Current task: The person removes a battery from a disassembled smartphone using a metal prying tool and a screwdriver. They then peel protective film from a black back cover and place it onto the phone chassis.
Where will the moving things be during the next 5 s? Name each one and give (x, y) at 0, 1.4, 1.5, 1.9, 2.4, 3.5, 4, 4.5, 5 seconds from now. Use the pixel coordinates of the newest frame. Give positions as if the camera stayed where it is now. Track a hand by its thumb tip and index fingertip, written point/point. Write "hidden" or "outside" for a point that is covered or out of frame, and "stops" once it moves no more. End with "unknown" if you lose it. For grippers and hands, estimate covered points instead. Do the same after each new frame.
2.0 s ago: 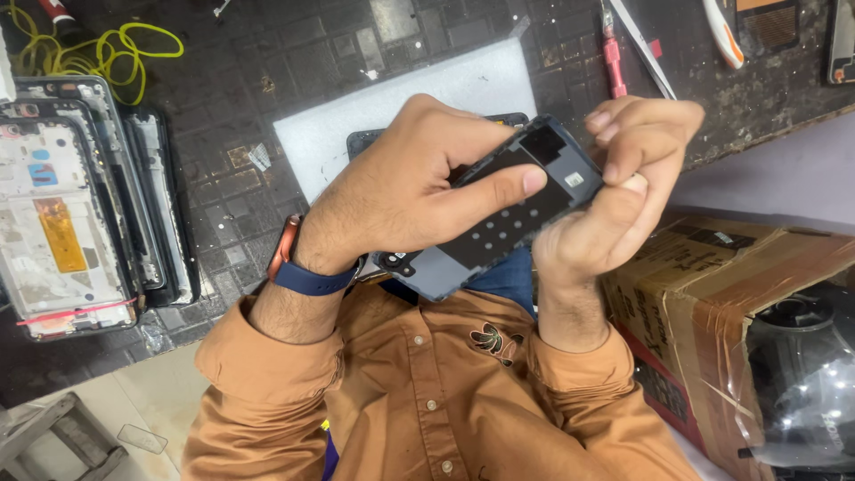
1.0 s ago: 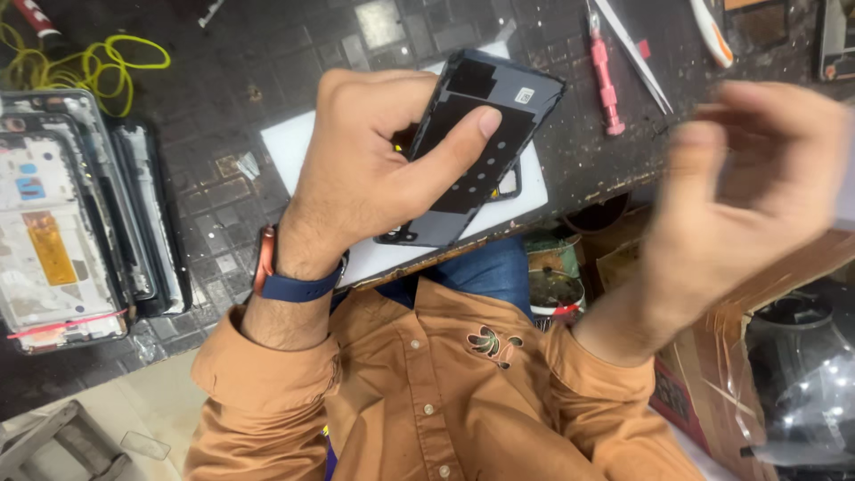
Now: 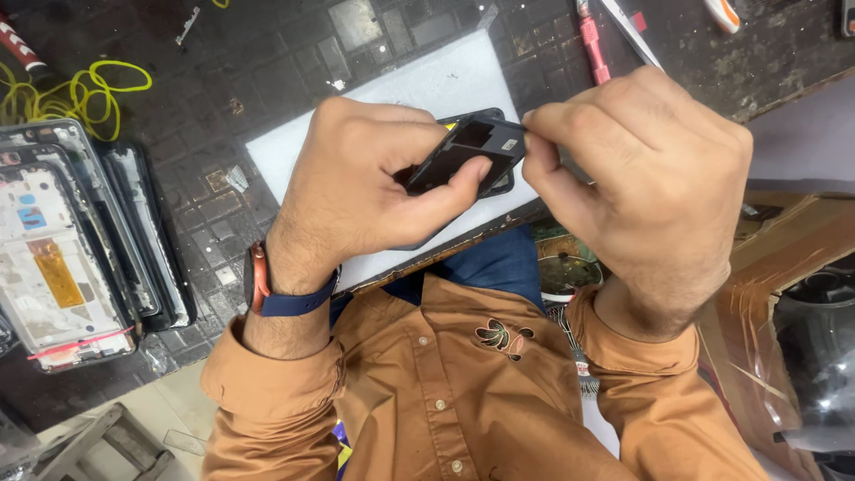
black smartphone back cover: (461, 163) (452, 204) (453, 211) (433, 178) (447, 162) (454, 154) (459, 159) (462, 163) (463, 149)
left hand: (483, 168)/(455, 166) (472, 171)/(455, 182) (469, 175)/(459, 182) (444, 132)/(431, 153) (466, 153)/(436, 163) (473, 153)/(433, 170) (474, 156)/(444, 166) (480, 170)/(440, 180) (479, 148)/(459, 150)
right hand: (542, 131)/(549, 133) (552, 157)/(568, 139) (579, 174)/(578, 146) (679, 141)/(619, 182) (526, 109)/(535, 104) (568, 126)/(551, 123) (542, 125)/(543, 116) (553, 128)/(554, 127) (562, 111)/(557, 112)

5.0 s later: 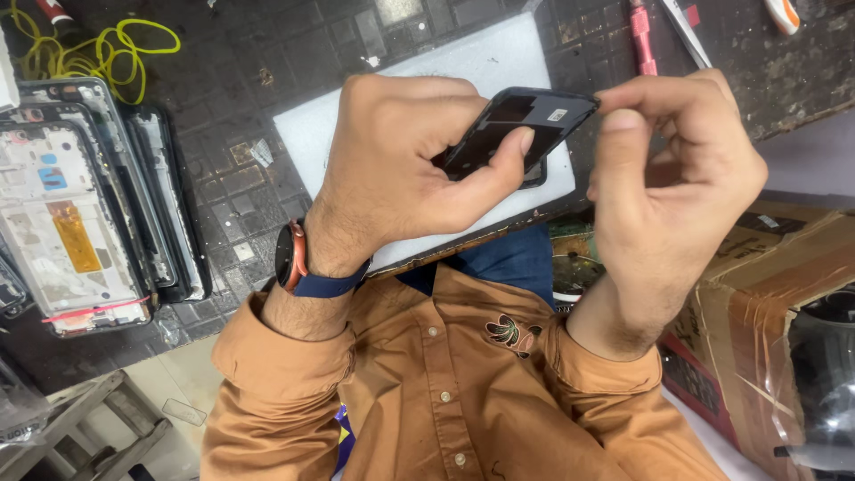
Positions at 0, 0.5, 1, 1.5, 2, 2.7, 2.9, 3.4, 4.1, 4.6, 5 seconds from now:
black smartphone back cover: (505, 142) (505, 148) (496, 140) (500, 147) (510, 154) (497, 139) (483, 137) (451, 110) (446, 106) (457, 103) (460, 112)
left hand: (523, 142)/(500, 142) (523, 155)/(497, 155) (512, 140)/(479, 145) (520, 150)/(491, 150) (527, 159)/(491, 163) (516, 127)/(485, 135) (495, 99)/(476, 114) (448, 40)/(450, 85) (443, 36)/(447, 70) (463, 43)/(449, 79) (469, 58)/(453, 85)
right hand: (612, 108)/(607, 108) (606, 123)/(604, 115) (639, 112)/(634, 92) (590, 115)/(597, 113) (601, 120)/(601, 111) (607, 78)/(602, 84) (631, 73)/(623, 87) (523, 198)/(520, 194) (499, 225)/(502, 220) (502, 213)/(507, 199) (505, 222)/(508, 209)

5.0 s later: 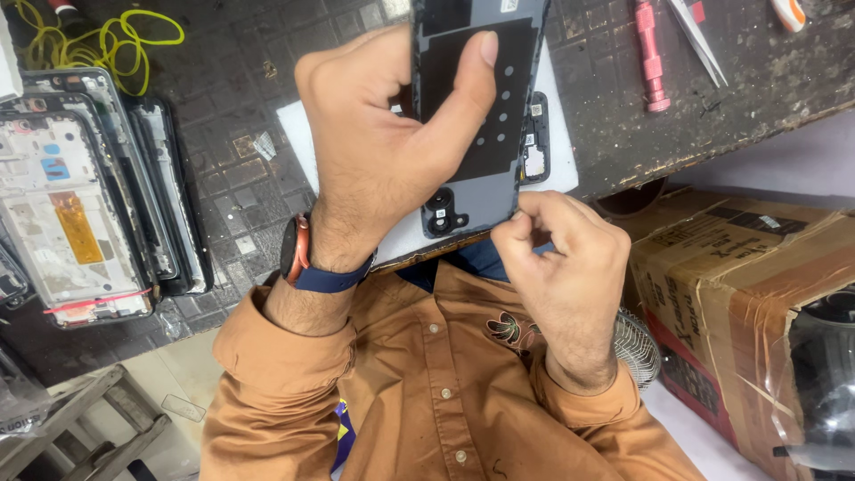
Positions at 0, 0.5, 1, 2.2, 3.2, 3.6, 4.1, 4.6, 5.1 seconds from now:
black smartphone back cover: (474, 102) (474, 102) (480, 101) (523, 61) (554, 64) (543, 59) (498, 41) (517, 41) (488, 36)
left hand: (487, 44)/(468, 74) (488, 38)/(468, 69) (495, 47)/(472, 71) (523, 132)/(491, 106) (529, 147)/(520, 111) (524, 137)/(506, 108) (527, 124)/(507, 99) (523, 132)/(496, 116) (520, 122)/(500, 102)
right hand: (514, 217)/(517, 204) (510, 226)/(512, 216) (507, 205)/(513, 203) (503, 193)/(506, 192) (526, 159)/(540, 179) (707, 131)/(694, 169) (531, 190)/(544, 173) (520, 164)/(528, 159) (538, 159)/(529, 159)

